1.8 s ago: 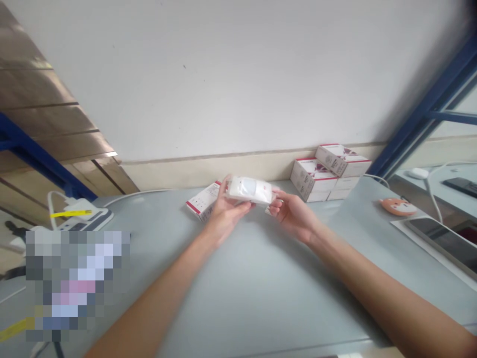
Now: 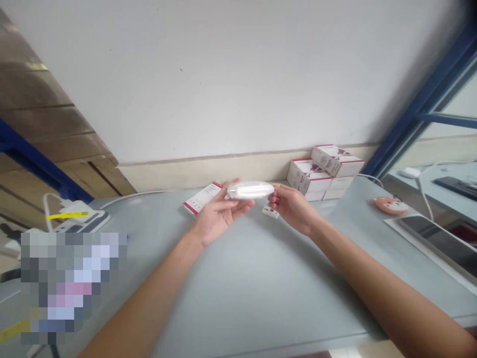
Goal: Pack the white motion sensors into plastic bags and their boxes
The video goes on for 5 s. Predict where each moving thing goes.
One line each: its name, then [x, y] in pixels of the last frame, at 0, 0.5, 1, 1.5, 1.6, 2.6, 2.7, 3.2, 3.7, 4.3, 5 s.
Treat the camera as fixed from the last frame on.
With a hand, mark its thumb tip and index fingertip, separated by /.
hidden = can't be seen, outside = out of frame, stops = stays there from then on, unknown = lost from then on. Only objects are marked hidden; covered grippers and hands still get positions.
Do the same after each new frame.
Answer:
white motion sensor in plastic bag: [250, 190] [243, 196] [239, 213] [249, 190] [252, 188] [264, 175] [264, 175] [265, 178] [259, 181] hidden hidden
red and white cardboard box: [205, 200] [205, 200] [205, 200] [205, 200] [212, 196] [237, 199] [237, 199] [239, 199] [242, 194] [250, 211] [248, 210]
left hand: [236, 202]/[239, 183] [228, 184]/[235, 199] [236, 189]/[241, 195] [232, 189]/[237, 190] [226, 195]/[224, 187] [242, 210]/[239, 192] [242, 210]/[238, 192] [245, 210]/[239, 192] [249, 206]/[232, 180] [260, 222]/[245, 198] [264, 221]/[242, 196]
right hand: [269, 187]/[273, 192] [262, 196]/[267, 202] [241, 231]/[242, 199] [248, 210]/[251, 182] [250, 206]/[254, 181] [261, 200]/[268, 192] [262, 198]/[264, 197] [262, 191]/[275, 162] [257, 198]/[265, 173] [262, 192]/[263, 170] [260, 197]/[252, 189]

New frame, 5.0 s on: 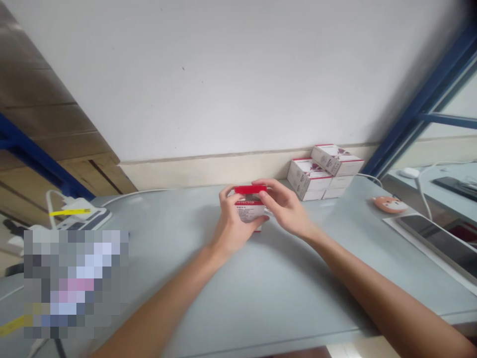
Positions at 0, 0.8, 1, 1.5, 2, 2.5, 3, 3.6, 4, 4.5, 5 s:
red and white cardboard box: [250, 207] [246, 207] [242, 203] [244, 193] [246, 203] [242, 207] [249, 220] [246, 224] [245, 225] [245, 226] [247, 229]
small white mounting bracket: [270, 209] [270, 209] [270, 209] [270, 209] [270, 209] [268, 201] [263, 203] hidden [238, 211] [237, 209] [229, 213]
left hand: [264, 219]/[243, 194] [255, 208]/[238, 193] [250, 202]/[231, 189] [252, 202]/[231, 181] [244, 193]/[239, 183] [243, 193]/[234, 185] [243, 183]/[240, 191] [238, 190]/[233, 190] [237, 196]/[251, 199] [222, 190]/[231, 199] [219, 195]/[230, 204]
right hand: [261, 195]/[253, 187] [251, 215]/[248, 183] [248, 221]/[253, 178] [254, 210]/[254, 188] [263, 222]/[257, 196] [268, 200]/[265, 197] [262, 201]/[258, 197] [246, 217]/[242, 206] [252, 211]/[251, 203] [251, 208]/[248, 203] [242, 208]/[238, 206]

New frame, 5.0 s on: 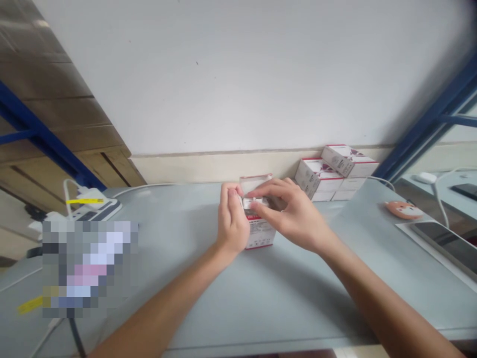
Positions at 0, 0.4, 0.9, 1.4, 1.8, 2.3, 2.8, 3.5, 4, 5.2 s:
red and white cardboard box: [259, 225] [258, 224] [252, 218] [254, 217] [257, 217] [256, 218] [256, 217] [259, 216] [264, 201] hidden
small packet of screws: hidden hidden [289, 199] [293, 176] [269, 190] hidden hidden hidden hidden hidden
left hand: [230, 189]/[239, 199] [230, 190]/[240, 201] [224, 188]/[230, 199] [227, 192]/[233, 201] [233, 198]/[240, 207] [235, 191]/[242, 197] [248, 191]/[244, 185] [251, 202]/[256, 194] [269, 216]/[262, 185] unknown
right hand: [253, 204]/[248, 202] [255, 211]/[247, 208] [286, 200]/[287, 198] [291, 182]/[290, 179] [274, 200]/[272, 205] [271, 202]/[268, 187] [267, 198]/[271, 176] [269, 201]/[264, 198] [281, 186]/[278, 191] [292, 185]/[283, 178]

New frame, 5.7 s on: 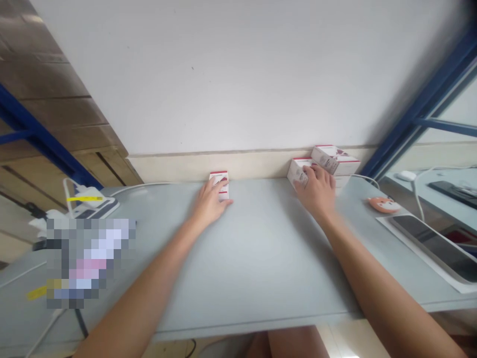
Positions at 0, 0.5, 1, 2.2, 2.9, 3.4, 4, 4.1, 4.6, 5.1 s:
red and white cardboard box: [307, 175] [306, 175] [261, 183] [265, 201] [278, 204] [266, 210] [265, 206] [264, 205] [263, 203] [252, 200]
small white mounting bracket: hidden hidden hidden hidden hidden [260, 213] [265, 196] stops
left hand: [230, 200]/[227, 182] [221, 199]/[220, 183] [253, 194]/[239, 184] [264, 217]/[251, 186] [266, 220]/[281, 212] [268, 224]/[263, 207] [265, 209]/[246, 192] [264, 207]/[244, 191] [261, 214]/[244, 191] [254, 207]/[256, 193]
right hand: [300, 181]/[303, 169] [302, 182]/[302, 169] [281, 175]/[277, 180] [269, 190]/[264, 186] [276, 175]/[272, 184] [268, 194]/[264, 188] [281, 183]/[275, 184] [287, 178]/[281, 180] [281, 185]/[271, 184] [264, 198]/[260, 193]

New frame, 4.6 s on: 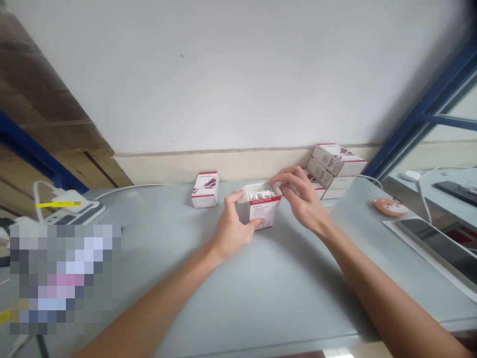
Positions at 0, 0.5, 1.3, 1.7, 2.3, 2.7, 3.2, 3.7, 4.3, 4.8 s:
red and white cardboard box: [262, 208] [249, 205] [245, 199] [247, 197] [246, 197] [247, 197] [245, 197] [244, 199] [253, 202] [249, 198]
small white mounting bracket: [262, 195] [263, 198] [276, 209] stops
small packet of screws: hidden hidden hidden hidden hidden hidden [265, 189] [281, 198] hidden hidden
left hand: [259, 219]/[241, 194] [251, 212]/[254, 197] [246, 207]/[251, 193] [247, 206]/[254, 195] [247, 206]/[251, 193] [247, 207]/[253, 194] [247, 206]/[251, 192] [248, 206]/[242, 188] [256, 213]/[253, 202] [246, 204]/[231, 184]
right hand: [281, 187]/[271, 186] [264, 202]/[259, 196] [279, 187]/[274, 185] [280, 201]/[262, 196] [269, 190]/[272, 192] [272, 189]/[268, 187] [272, 187]/[269, 188] [283, 198]/[280, 198] stops

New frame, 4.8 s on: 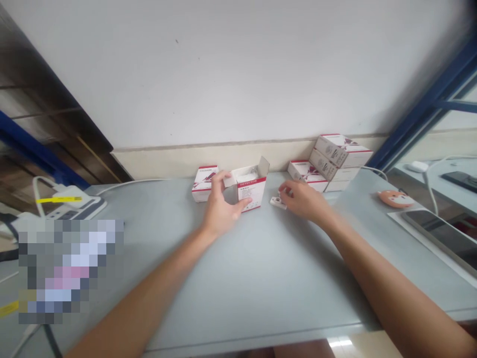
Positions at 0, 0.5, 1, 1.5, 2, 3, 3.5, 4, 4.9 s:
left hand: [246, 198]/[231, 177] [219, 186]/[217, 166] [228, 192]/[230, 179] [227, 192]/[230, 180] unknown
right hand: [283, 194]/[281, 194] [284, 193]/[281, 194] [284, 193]/[281, 193] [284, 194]/[281, 192] [283, 194]/[281, 192] [284, 194]/[281, 192] [283, 194]/[280, 192] [283, 194]/[280, 192] [279, 179]/[266, 177]

